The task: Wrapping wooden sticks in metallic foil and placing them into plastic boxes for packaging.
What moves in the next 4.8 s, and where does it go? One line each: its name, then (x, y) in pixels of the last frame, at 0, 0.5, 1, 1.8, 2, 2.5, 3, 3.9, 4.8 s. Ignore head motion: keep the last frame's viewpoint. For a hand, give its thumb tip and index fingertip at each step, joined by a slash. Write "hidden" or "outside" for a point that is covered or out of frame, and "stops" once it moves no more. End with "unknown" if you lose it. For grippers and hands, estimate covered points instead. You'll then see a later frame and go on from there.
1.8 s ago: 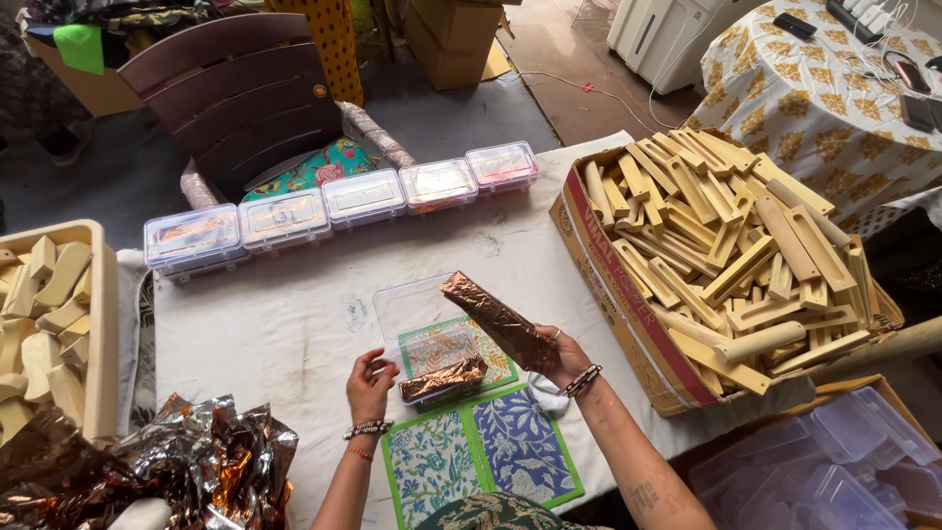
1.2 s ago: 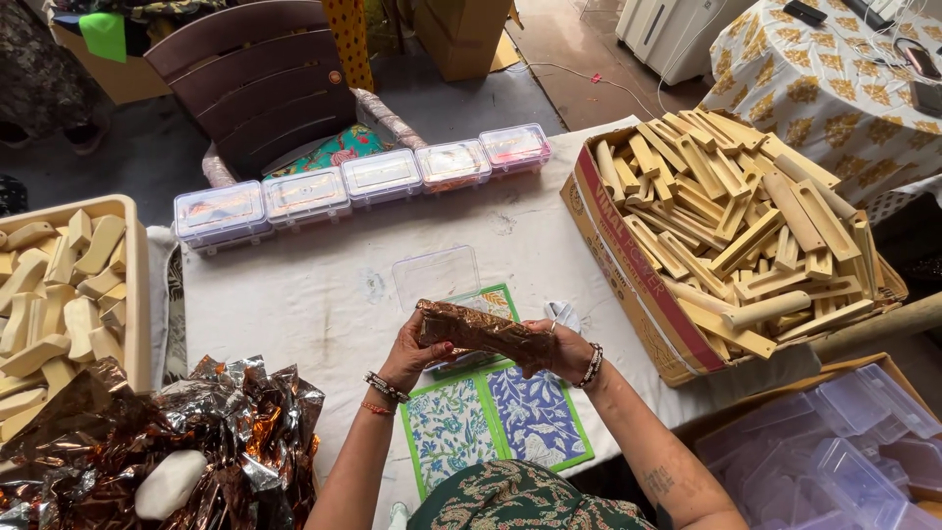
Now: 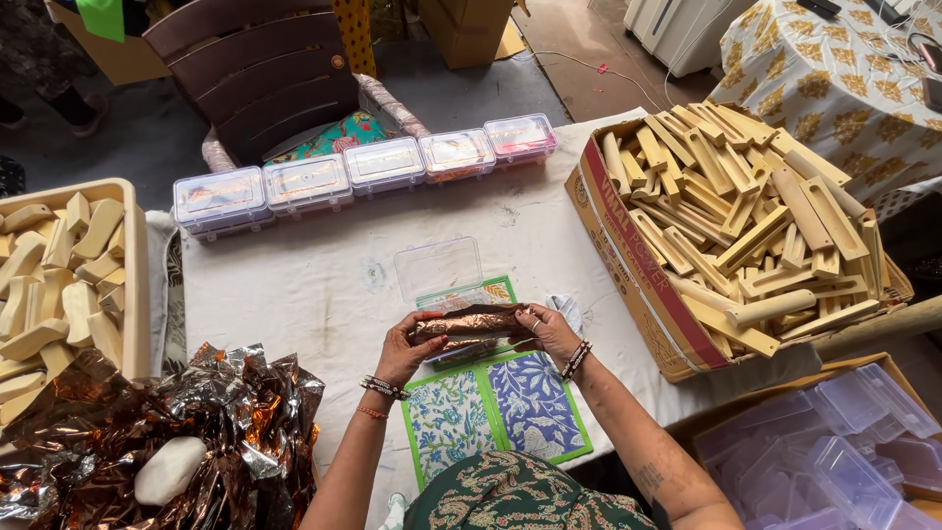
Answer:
copper foil-wrapped stick: (471, 322) (471, 316) (454, 327) stops
left hand: (444, 338)/(442, 318) (426, 335)/(419, 325) (399, 365)/(392, 353) (398, 366)/(395, 355) (396, 365)/(393, 354) (388, 347)/(392, 356) (403, 348)/(406, 342) (414, 325)/(411, 334) (424, 335)/(415, 340)
right hand: (520, 313)/(510, 314) (512, 309)/(509, 306) (483, 313)/(483, 314) (478, 310)/(489, 295) (471, 275)/(487, 263) (484, 274)/(483, 275) (491, 327)/(491, 313) (482, 332)/(498, 304) (478, 335)/(492, 306)

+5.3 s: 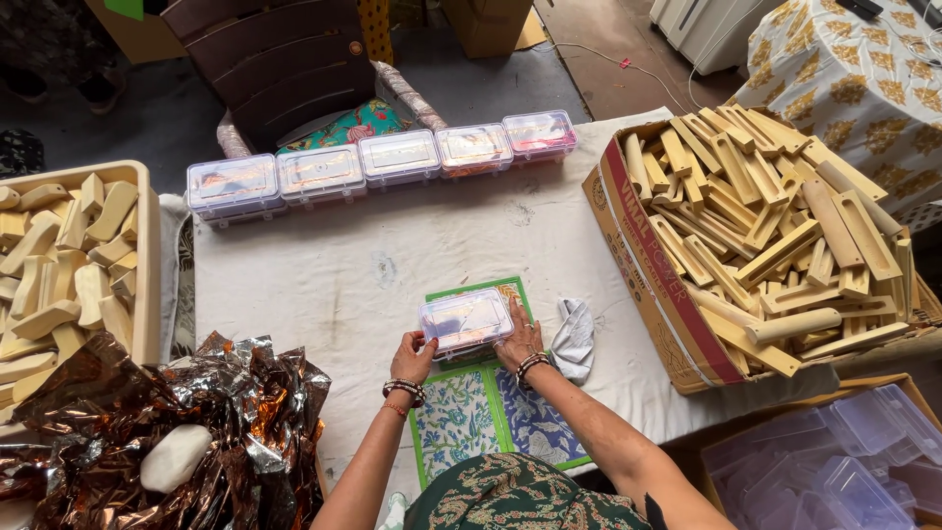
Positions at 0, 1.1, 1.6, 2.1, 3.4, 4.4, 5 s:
copper foil-wrapped stick: (464, 320) (464, 320) (464, 319) (463, 298) hidden hidden hidden
clear plastic box with hinged lid: (467, 324) (466, 328) (464, 330) (463, 303) (340, 286) (253, 242) (249, 237)
left hand: (436, 338)/(423, 336) (437, 349)/(422, 341) (437, 358)/(416, 339) (433, 322)/(416, 305) (320, 303)/(310, 319) (266, 263)/(224, 281) (333, 270)/(288, 265)
right hand: (489, 335)/(505, 302) (525, 343)/(525, 331) (505, 337)/(511, 331) (506, 324)/(505, 316) (469, 372)/(474, 332) (466, 369)/(472, 330) (462, 366)/(469, 327)

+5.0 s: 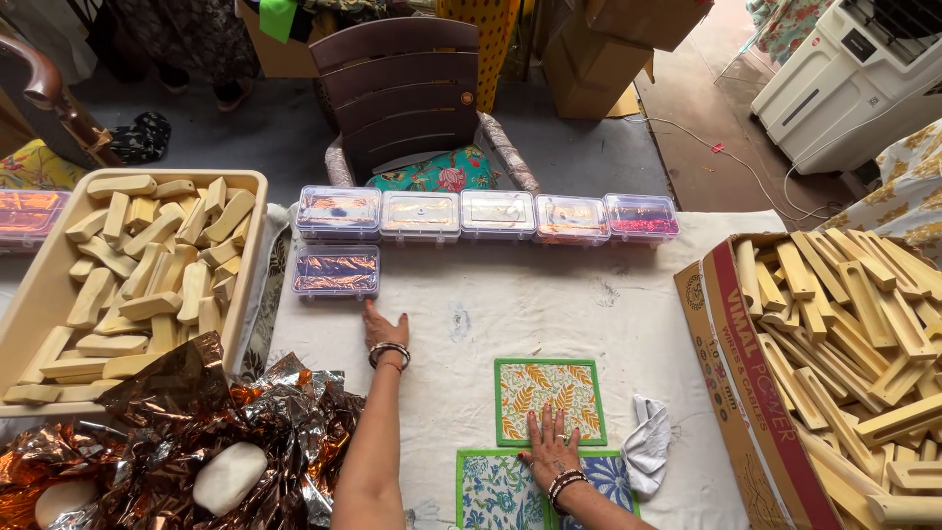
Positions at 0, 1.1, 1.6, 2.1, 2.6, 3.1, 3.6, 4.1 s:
left hand: (405, 316)/(363, 301) (490, 442)/(479, 397) (489, 443)/(476, 400) (484, 437)/(469, 403) stops
right hand: (517, 452)/(532, 410) (538, 498)/(544, 454) (602, 463)/(599, 441) (833, 381)/(831, 362) (833, 366)/(856, 356) (855, 374)/(856, 371) (783, 393)/(774, 371) (872, 325)/(901, 301)

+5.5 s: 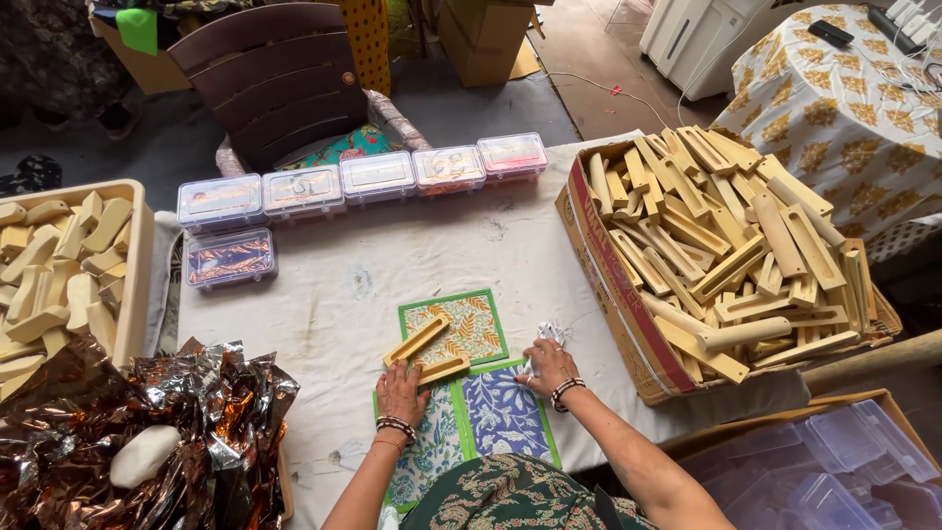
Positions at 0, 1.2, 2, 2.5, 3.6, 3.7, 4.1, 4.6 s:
white wiping cloth: (549, 339) (483, 342) (496, 315) (424, 348) (489, 318) (500, 320) (451, 344) (471, 386)
grooved wooden stick: (440, 371) (461, 375) (463, 358) (459, 321) (461, 357) (456, 347) (459, 330) (437, 378)
left hand: (427, 394)/(416, 360) (453, 362)/(466, 372) (451, 353)/(459, 356) (443, 345)/(453, 342) (451, 348)/(459, 367) (442, 343)/(455, 349) (433, 351)/(426, 325) (430, 381)/(431, 370)
right hand: (517, 378)/(526, 351) (487, 324)/(486, 331) (505, 288)/(505, 310) (432, 352)/(438, 345) (501, 293)/(497, 310) (512, 291)/(496, 310) (445, 326)/(449, 326) (453, 378)/(472, 379)

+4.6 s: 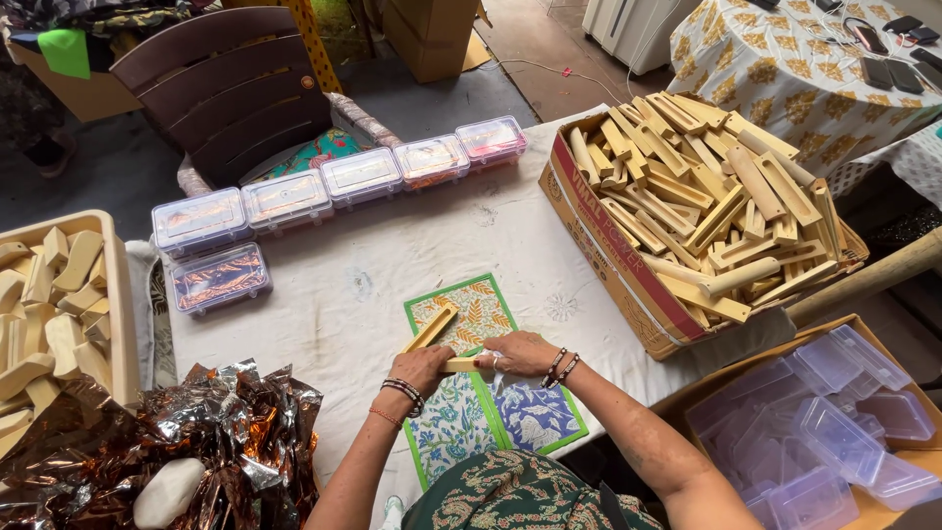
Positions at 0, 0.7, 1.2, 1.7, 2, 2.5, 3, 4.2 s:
white wiping cloth: (495, 365) (502, 298) (489, 344) (443, 336) (484, 313) (459, 327) (481, 364) (530, 344)
grooved wooden stick: (459, 364) (468, 330) (463, 311) (490, 313) (472, 341) (480, 306) (469, 359) (465, 370)
left hand: (451, 368)/(450, 358) (463, 362)/(464, 359) (473, 345)/(476, 336) (467, 363)/(456, 349) (480, 359)/(461, 344) (477, 355)/(459, 336) (457, 364)/(462, 351) (449, 355)/(439, 342)
right hand: (477, 360)/(492, 360) (501, 285)/(508, 297) (488, 317)/(490, 335) (448, 338)/(458, 339) (486, 294)/(490, 303) (479, 308)/(467, 310) (472, 379)/(475, 371) (523, 349)/(533, 330)

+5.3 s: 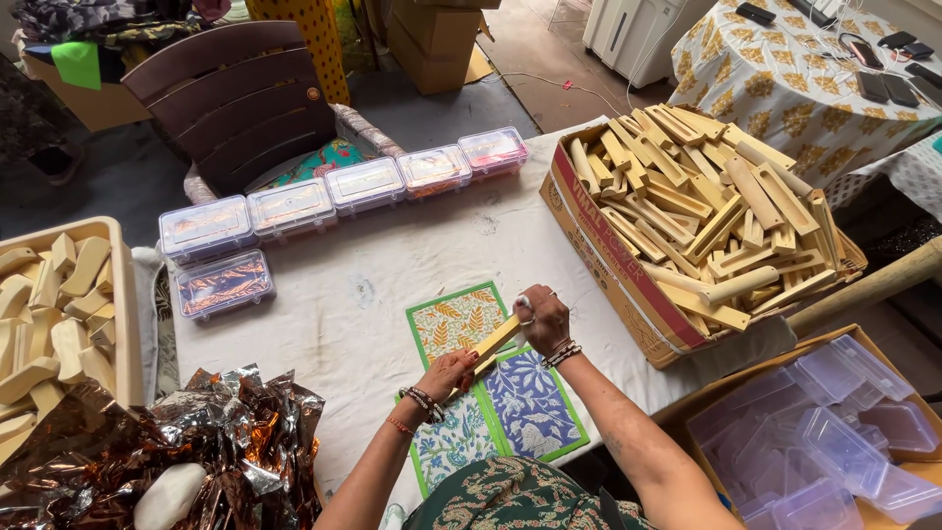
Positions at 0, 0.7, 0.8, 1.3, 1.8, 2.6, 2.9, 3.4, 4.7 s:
white wiping cloth: (523, 306) (481, 315) (484, 320) (516, 323) (473, 340) (497, 329) (483, 358) (519, 307) (507, 350)
grooved wooden stick: (495, 339) (462, 290) (457, 299) (471, 340) (494, 321) (505, 294) (481, 356) (486, 321) (506, 343)
left hand: (473, 351)/(468, 374) (489, 353)/(466, 325) (473, 356)/(457, 329) (459, 359)/(447, 338) (471, 344)/(480, 360) (487, 351)/(477, 319) (476, 374)/(468, 354) (491, 360)/(477, 348) (467, 364)/(473, 320)
right hand: (519, 299)/(521, 304) (468, 319)/(471, 303) (471, 327)/(473, 312) (501, 331)/(501, 324) (470, 342)/(474, 328) (484, 316)/(480, 309) (482, 384)/(486, 362) (506, 311)/(511, 303) (485, 354)/(485, 360)

